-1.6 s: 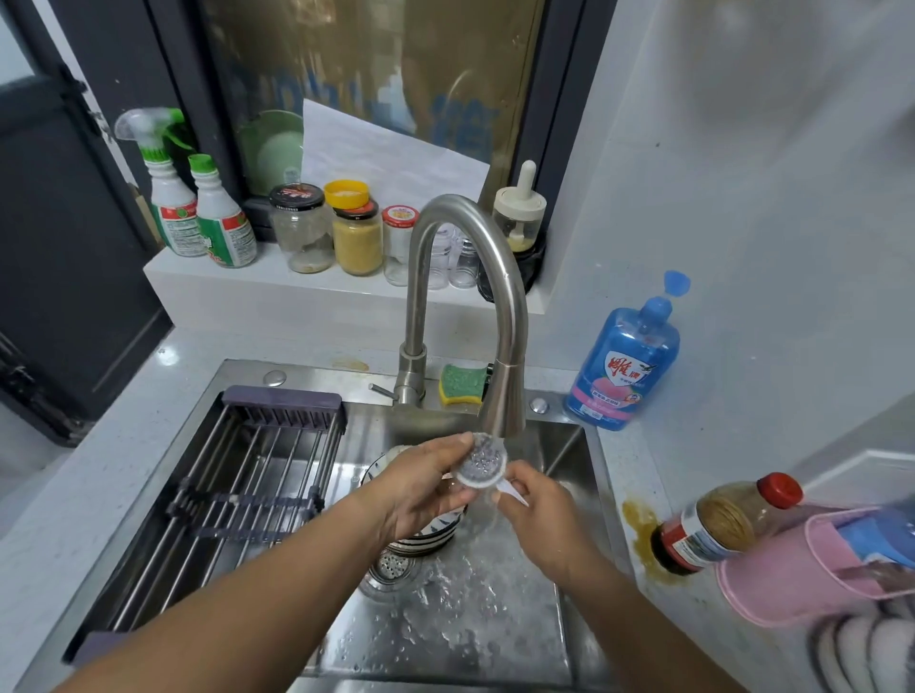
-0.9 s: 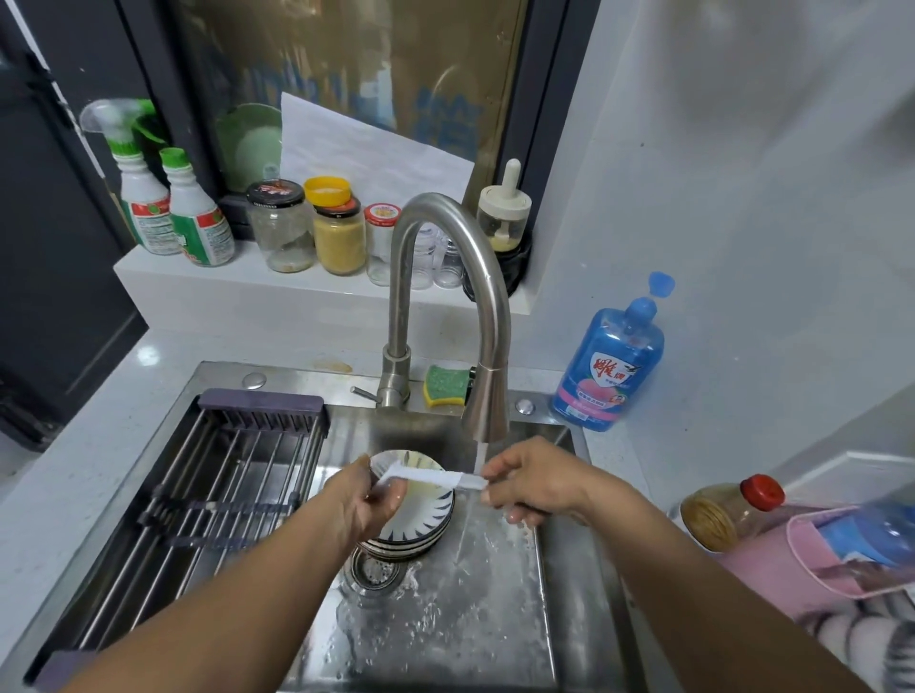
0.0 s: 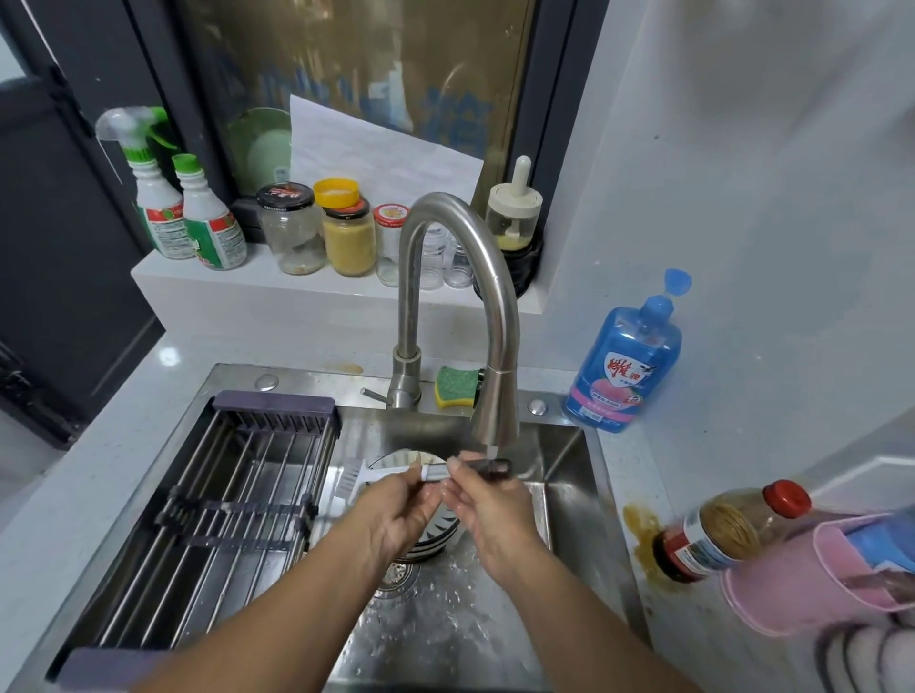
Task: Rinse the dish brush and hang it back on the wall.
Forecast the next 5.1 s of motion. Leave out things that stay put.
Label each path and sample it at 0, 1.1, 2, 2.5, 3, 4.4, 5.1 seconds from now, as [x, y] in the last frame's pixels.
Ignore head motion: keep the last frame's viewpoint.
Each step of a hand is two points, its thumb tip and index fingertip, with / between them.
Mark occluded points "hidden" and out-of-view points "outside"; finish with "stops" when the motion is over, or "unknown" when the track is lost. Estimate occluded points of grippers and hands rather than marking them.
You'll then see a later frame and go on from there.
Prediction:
white dish brush with gray handle: [426, 472] [496, 504] [501, 529] [529, 526] [513, 527] [525, 539] [533, 557]
left hand: [426, 465]/[440, 466] [479, 460]/[483, 458] [476, 509]/[485, 458] [416, 474]/[427, 445] [382, 467]/[396, 451] [347, 515]/[380, 466] [369, 512]/[375, 480]
right hand: [449, 467]/[456, 462] [512, 518]/[496, 508] [495, 536]/[491, 536] [504, 509]/[483, 476] [502, 528]/[454, 506] [502, 535]/[471, 518] [493, 548]/[475, 531]

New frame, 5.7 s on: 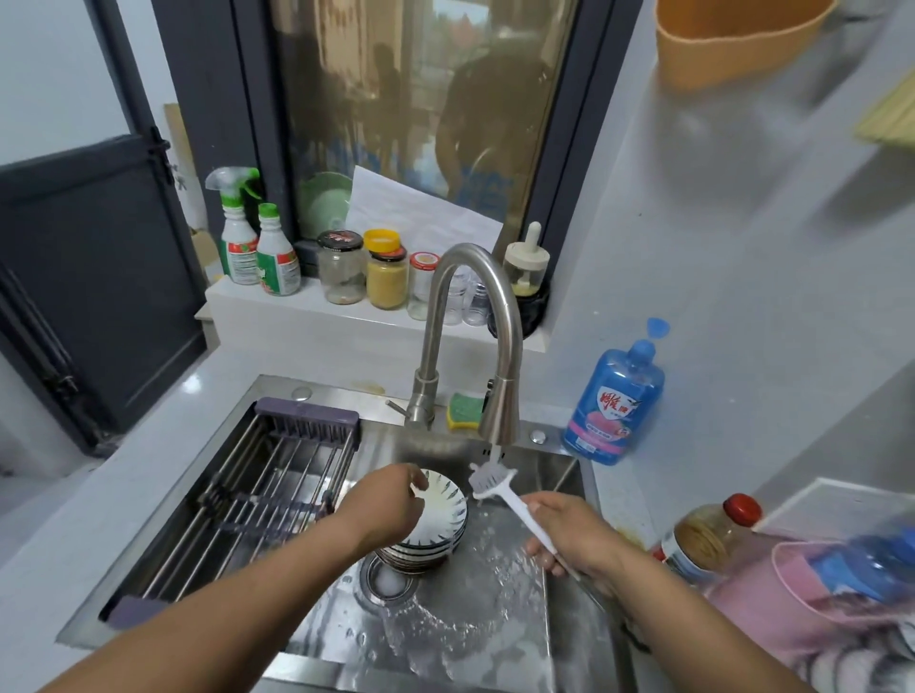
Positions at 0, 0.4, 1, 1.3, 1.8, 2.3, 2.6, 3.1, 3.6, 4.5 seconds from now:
white dish brush with gray handle: [546, 540] [547, 542] [518, 546] [537, 557] [527, 557] [489, 544] [508, 506] [480, 459] [540, 313] outside
left hand: [414, 497]/[424, 484] [421, 474]/[418, 488] [386, 475]/[392, 477] [398, 482]/[406, 484] [398, 485]/[414, 486] [375, 482]/[393, 475] [449, 545]/[468, 506] [469, 498]/[454, 506] [528, 407]/[543, 404] [822, 130]/[843, 137]
right hand: [535, 504]/[518, 505] [529, 506]/[509, 494] [486, 543]/[471, 530] [524, 520]/[506, 518] [510, 513]/[495, 505] [466, 550]/[462, 544] [465, 513]/[463, 499] [441, 441]/[452, 448] [514, 321]/[526, 341] [890, 27]/[869, 75]

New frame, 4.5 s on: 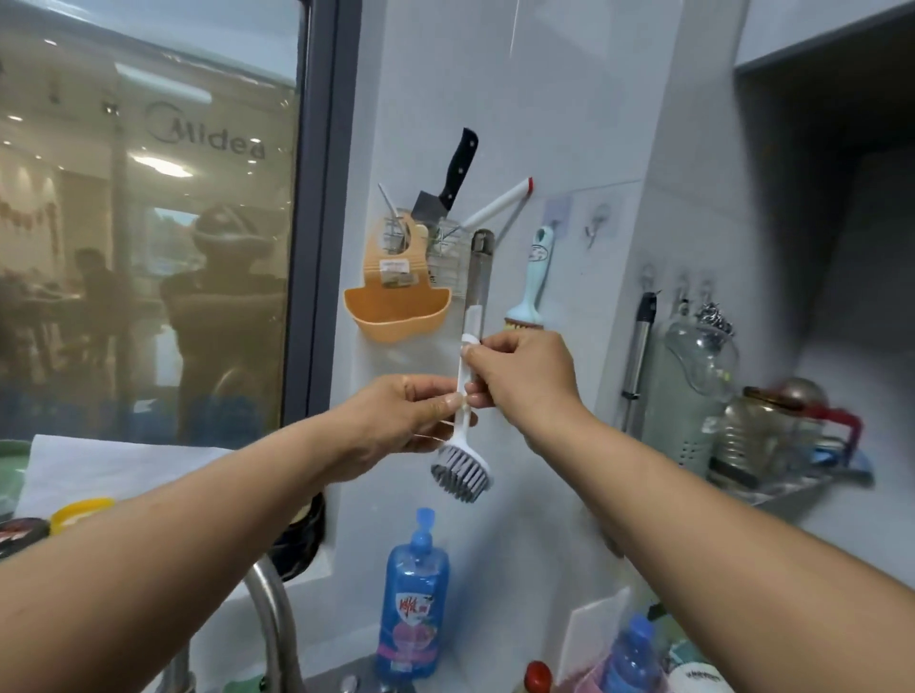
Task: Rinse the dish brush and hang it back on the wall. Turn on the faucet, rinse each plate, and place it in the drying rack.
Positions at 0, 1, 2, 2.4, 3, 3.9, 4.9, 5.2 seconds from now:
white dish brush with gray handle: [469, 364] [558, 326] [531, 358] hidden hidden hidden hidden hidden
left hand: [461, 401]/[475, 399] [547, 378]/[544, 356] [345, 448]/[352, 427] outside outside outside outside outside
right hand: [470, 347]/[471, 371] [564, 314]/[562, 332] [397, 403]/[387, 405] outside outside outside outside outside

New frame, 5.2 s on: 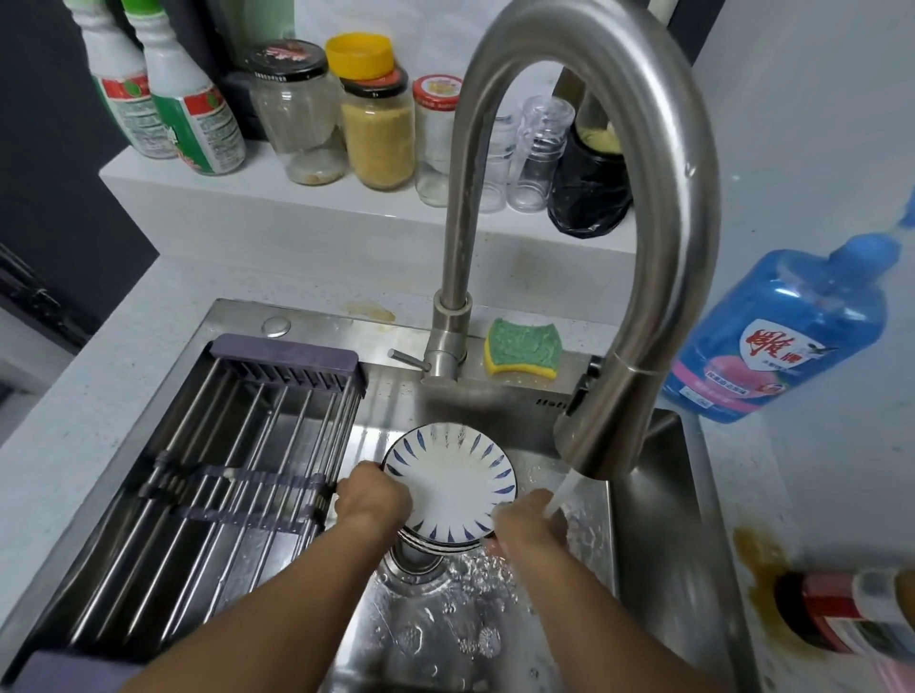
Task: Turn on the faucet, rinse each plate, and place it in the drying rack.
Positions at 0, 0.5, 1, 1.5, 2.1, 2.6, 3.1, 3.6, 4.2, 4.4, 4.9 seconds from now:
white plate with blue petal pattern: [448, 481] [442, 493] [446, 494] [441, 492] [430, 472] [418, 479] [420, 468] [479, 502] [520, 552] [530, 526] [552, 538]
cream plate with dark rim: hidden hidden [431, 547] [388, 547] [398, 552] [391, 547] [409, 541] [425, 566] stops
left hand: [390, 494]/[389, 483] [385, 508]/[379, 487] [402, 482]/[417, 466] [400, 524]/[393, 467] [421, 492]/[404, 432] [389, 524]/[392, 481] [396, 498]/[372, 499] [430, 513]/[445, 467] [484, 513]/[472, 521] [511, 558]/[500, 523] [465, 481]/[520, 506]
right hand: [500, 510]/[512, 501] [500, 519]/[506, 511] [499, 521]/[509, 512] [417, 537]/[425, 552] [439, 523]/[457, 547] [433, 502]/[431, 494] [466, 478]/[429, 433] [476, 528]/[468, 493] [596, 507]/[576, 517] [597, 514]/[585, 516] [478, 534]/[460, 475]

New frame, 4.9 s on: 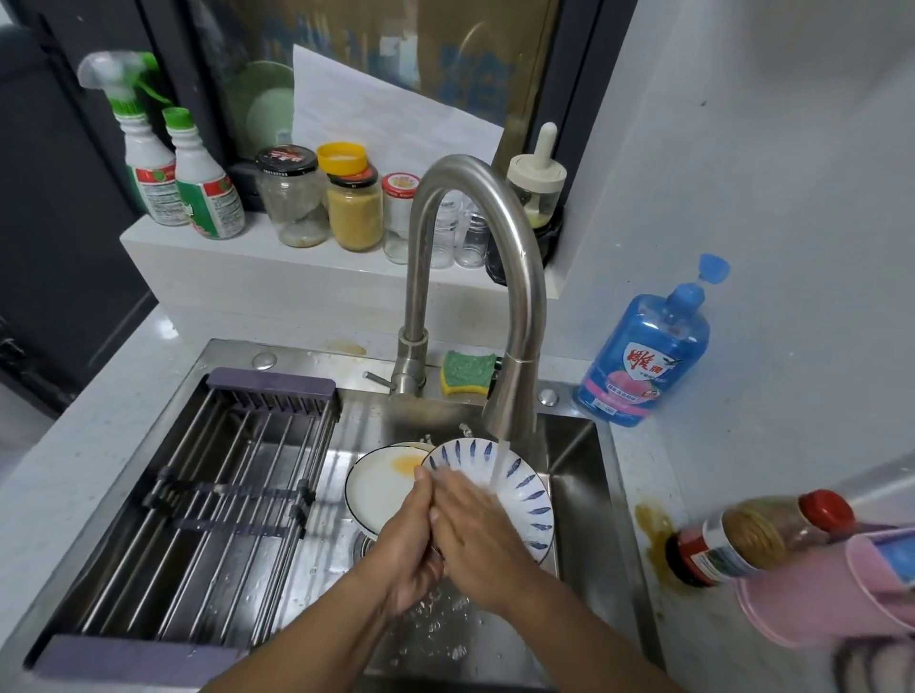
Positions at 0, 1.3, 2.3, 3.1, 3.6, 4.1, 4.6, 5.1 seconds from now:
white plate with blue petal pattern: [489, 502] [501, 538] [493, 526] [466, 509] [474, 505] [483, 491] [473, 508] [477, 506]
left hand: [424, 466]/[468, 488] [456, 493]/[467, 500] [500, 538]/[499, 498] [427, 492]/[451, 484] [465, 428]/[450, 442] [420, 470]/[463, 487] [443, 490]/[454, 479] [417, 485]/[428, 504]
right hand: [435, 505]/[421, 465] [534, 545]/[527, 545] [509, 445]/[501, 453] [502, 458]/[509, 464] [479, 443]/[474, 476] [541, 437]/[519, 470] [511, 459]/[504, 485] [520, 487]/[501, 506]

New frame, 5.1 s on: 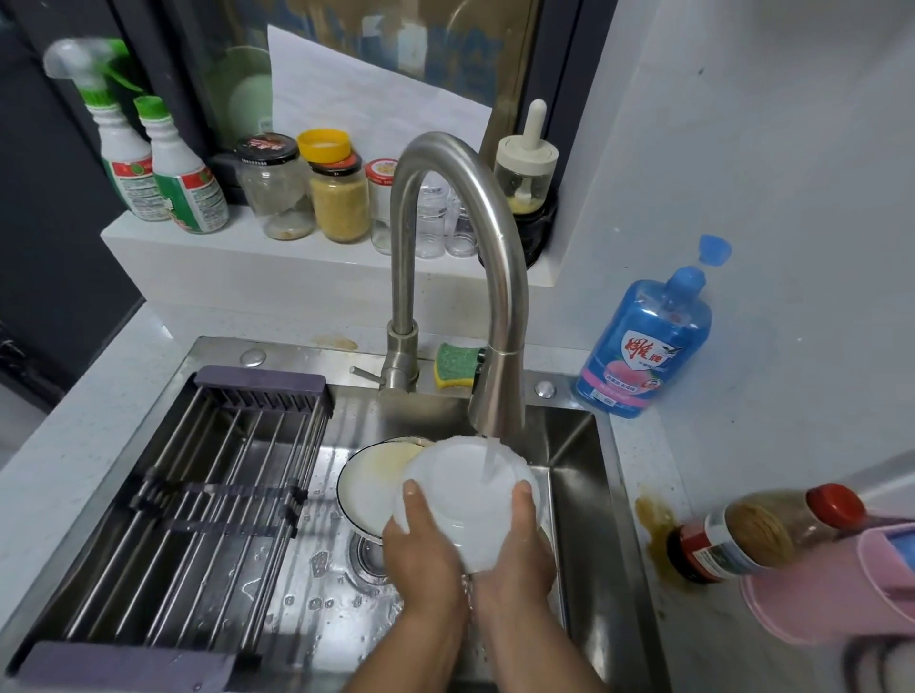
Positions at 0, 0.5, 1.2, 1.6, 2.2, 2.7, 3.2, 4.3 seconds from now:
white plate with blue petal pattern: [469, 503] [463, 520] [463, 527] [455, 503] [452, 509] [478, 516] [462, 508] [452, 493]
left hand: [406, 483]/[420, 502] [397, 433]/[429, 465] [434, 423]/[440, 478] [406, 411]/[411, 470] [425, 503]/[450, 504] [406, 470]/[461, 500] [417, 469]/[425, 479] [437, 553]/[422, 486]
right hand: [514, 483]/[495, 502] [523, 460]/[498, 491] [497, 434]/[481, 452] [506, 438]/[498, 460] [490, 484]/[480, 524] [417, 534]/[404, 489] [511, 481]/[522, 481] [470, 512]/[461, 516]

